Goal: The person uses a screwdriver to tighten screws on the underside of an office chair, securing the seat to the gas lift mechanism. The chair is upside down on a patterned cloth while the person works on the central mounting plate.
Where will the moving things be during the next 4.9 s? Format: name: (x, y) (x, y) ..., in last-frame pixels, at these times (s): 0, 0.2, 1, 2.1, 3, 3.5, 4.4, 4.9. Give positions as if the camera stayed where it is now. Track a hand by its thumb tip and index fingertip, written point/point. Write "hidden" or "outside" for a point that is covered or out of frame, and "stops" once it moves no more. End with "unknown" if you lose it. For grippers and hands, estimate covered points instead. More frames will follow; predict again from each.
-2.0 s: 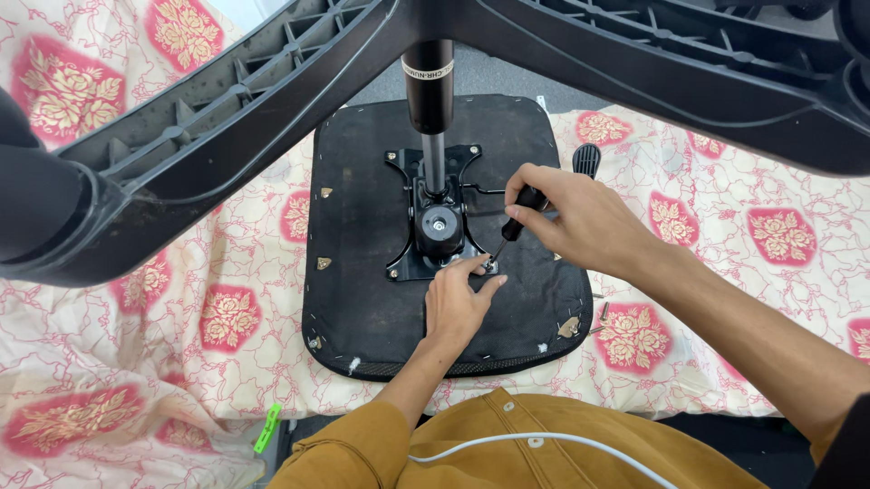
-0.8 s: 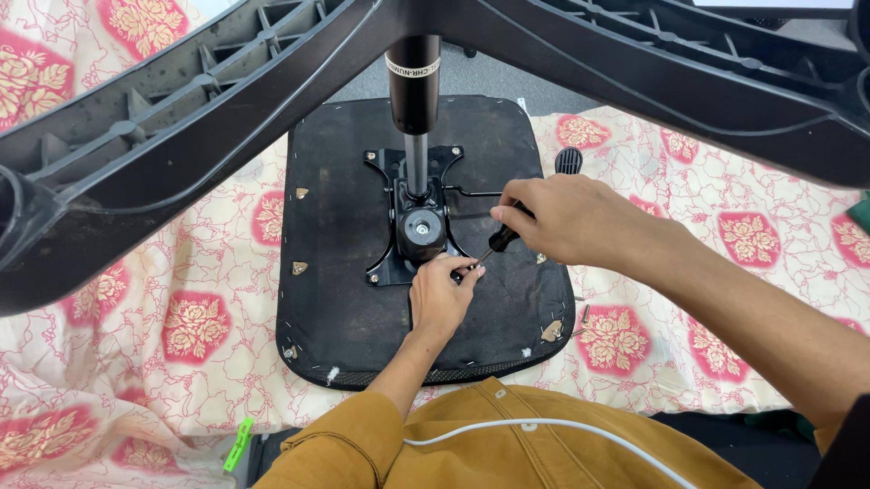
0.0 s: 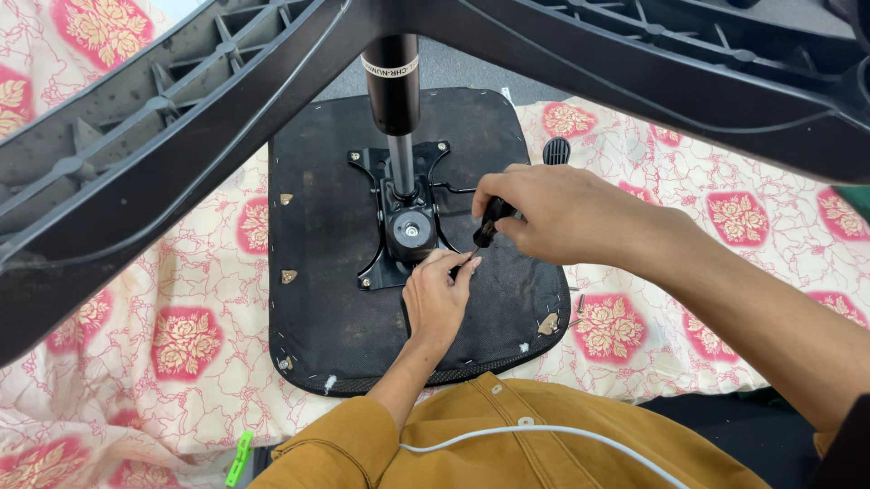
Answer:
left hand: (478, 260)/(469, 257) (478, 259)/(470, 256) (488, 253)/(475, 249) (487, 248)/(483, 245) (489, 249)/(487, 243) (498, 248)/(484, 236) (490, 253)/(477, 245) (484, 265)/(468, 244)
right hand: (506, 228)/(486, 213) (503, 220)/(486, 205) (497, 225)/(491, 208) (516, 231)/(500, 205) (497, 222)/(493, 187) (497, 222)/(499, 205) (488, 233)/(514, 215) (509, 210)/(498, 199)

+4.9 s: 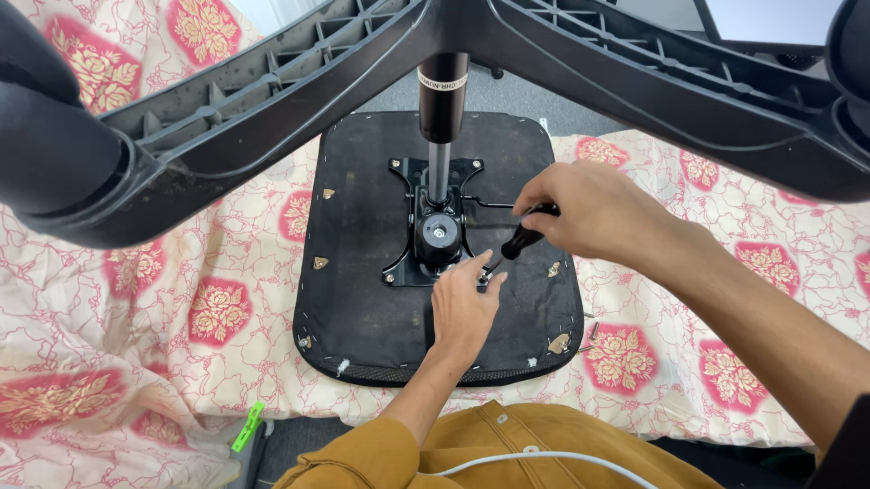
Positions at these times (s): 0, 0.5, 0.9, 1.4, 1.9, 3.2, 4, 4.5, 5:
left hand: (501, 274)/(488, 253) (506, 259)/(502, 253) (502, 257)/(498, 251) stops
right hand: (532, 221)/(522, 210) (505, 207)/(526, 218) (525, 242)/(513, 229) (500, 232)/(513, 211) (503, 205)/(541, 213) (508, 241)/(527, 227) (499, 239)/(515, 240) (522, 239)/(517, 223) (522, 233)/(518, 216)

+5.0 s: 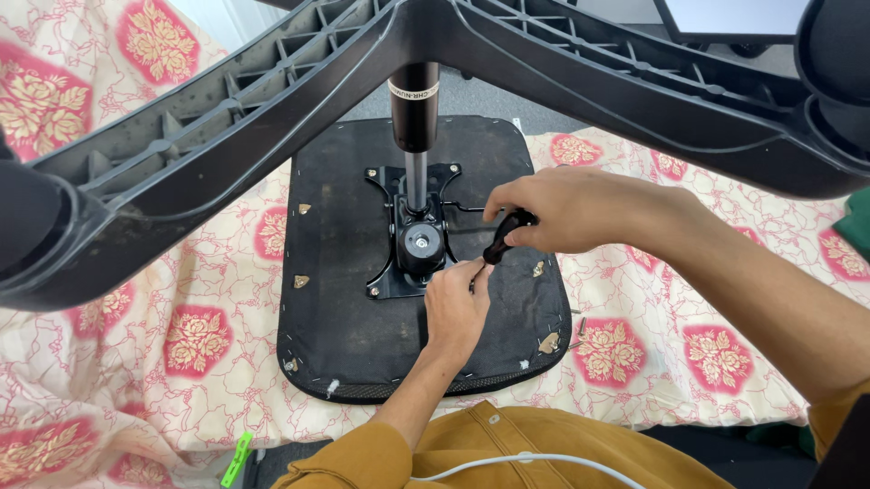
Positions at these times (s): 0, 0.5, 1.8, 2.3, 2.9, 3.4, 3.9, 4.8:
left hand: (487, 264)/(485, 261) (490, 265)/(483, 260) (487, 266)/(483, 262) (487, 281)/(473, 259) (494, 277)/(482, 262) (489, 265)/(480, 261) stops
right hand: (511, 240)/(505, 222) (494, 232)/(498, 234) (492, 234)/(527, 232) (503, 240)/(513, 221) (490, 218)/(548, 246) (513, 240)/(499, 230) (498, 248)/(498, 226) (483, 227)/(521, 227)

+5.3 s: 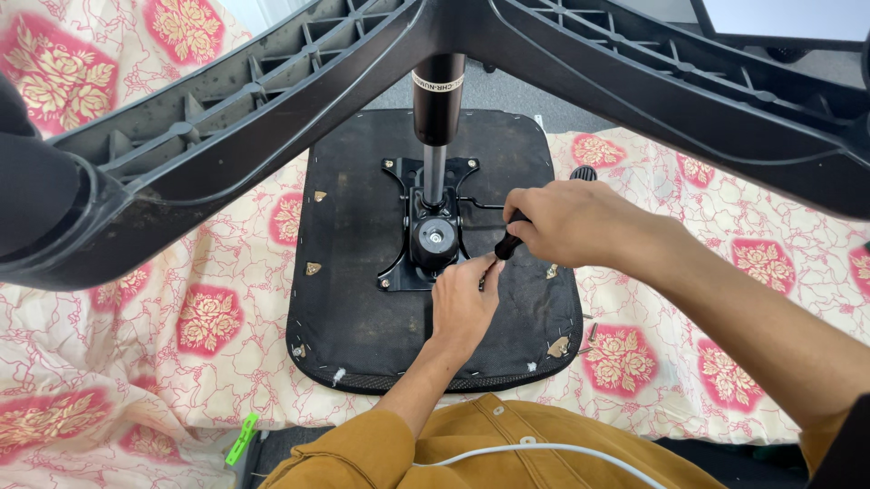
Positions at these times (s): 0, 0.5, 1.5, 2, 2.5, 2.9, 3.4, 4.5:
right hand: (508, 228)/(513, 218) (506, 221)/(532, 235) (504, 232)/(510, 238) (507, 247)/(497, 217) (525, 254)/(512, 247) (518, 249)/(509, 244) (509, 240)/(506, 237) (502, 221)/(513, 225)

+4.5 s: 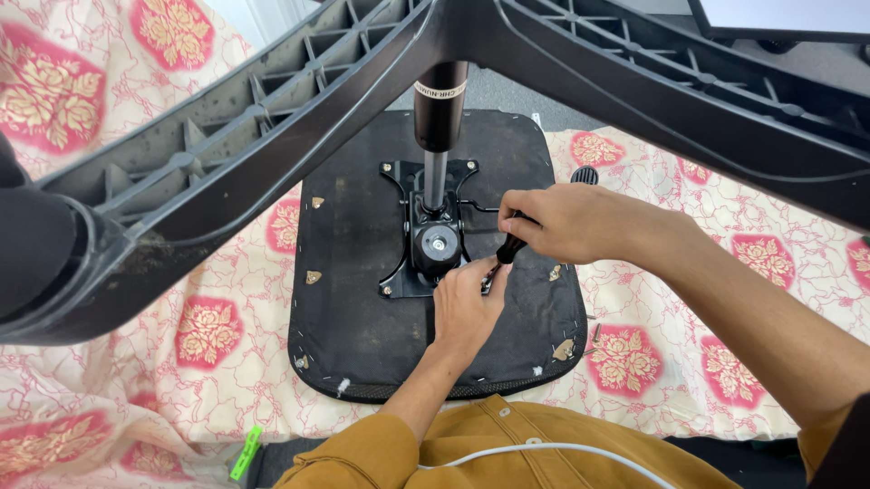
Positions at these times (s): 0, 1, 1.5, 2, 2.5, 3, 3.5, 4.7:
right hand: (504, 224)/(514, 227) (521, 248)/(517, 227) (500, 228)/(535, 242) (514, 238)/(509, 238) (518, 244)/(509, 238) (520, 245)/(513, 226) (500, 221)/(527, 238) (502, 226)/(538, 239)

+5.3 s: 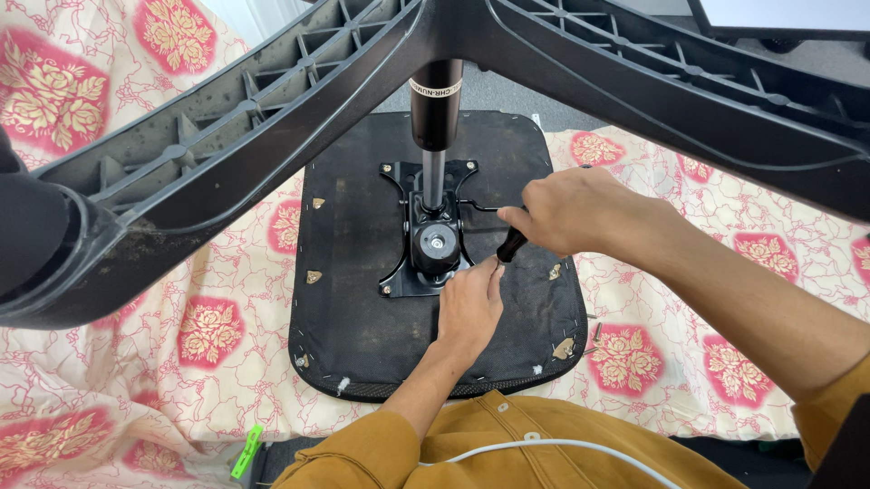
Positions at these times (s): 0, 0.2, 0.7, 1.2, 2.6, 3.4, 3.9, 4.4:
right hand: (507, 214)/(556, 228) (522, 231)/(551, 241) (504, 237)/(513, 236) (525, 249)/(507, 235) (503, 226)/(523, 228) (518, 242)/(509, 237) (514, 241)/(518, 224) (494, 224)/(531, 220)

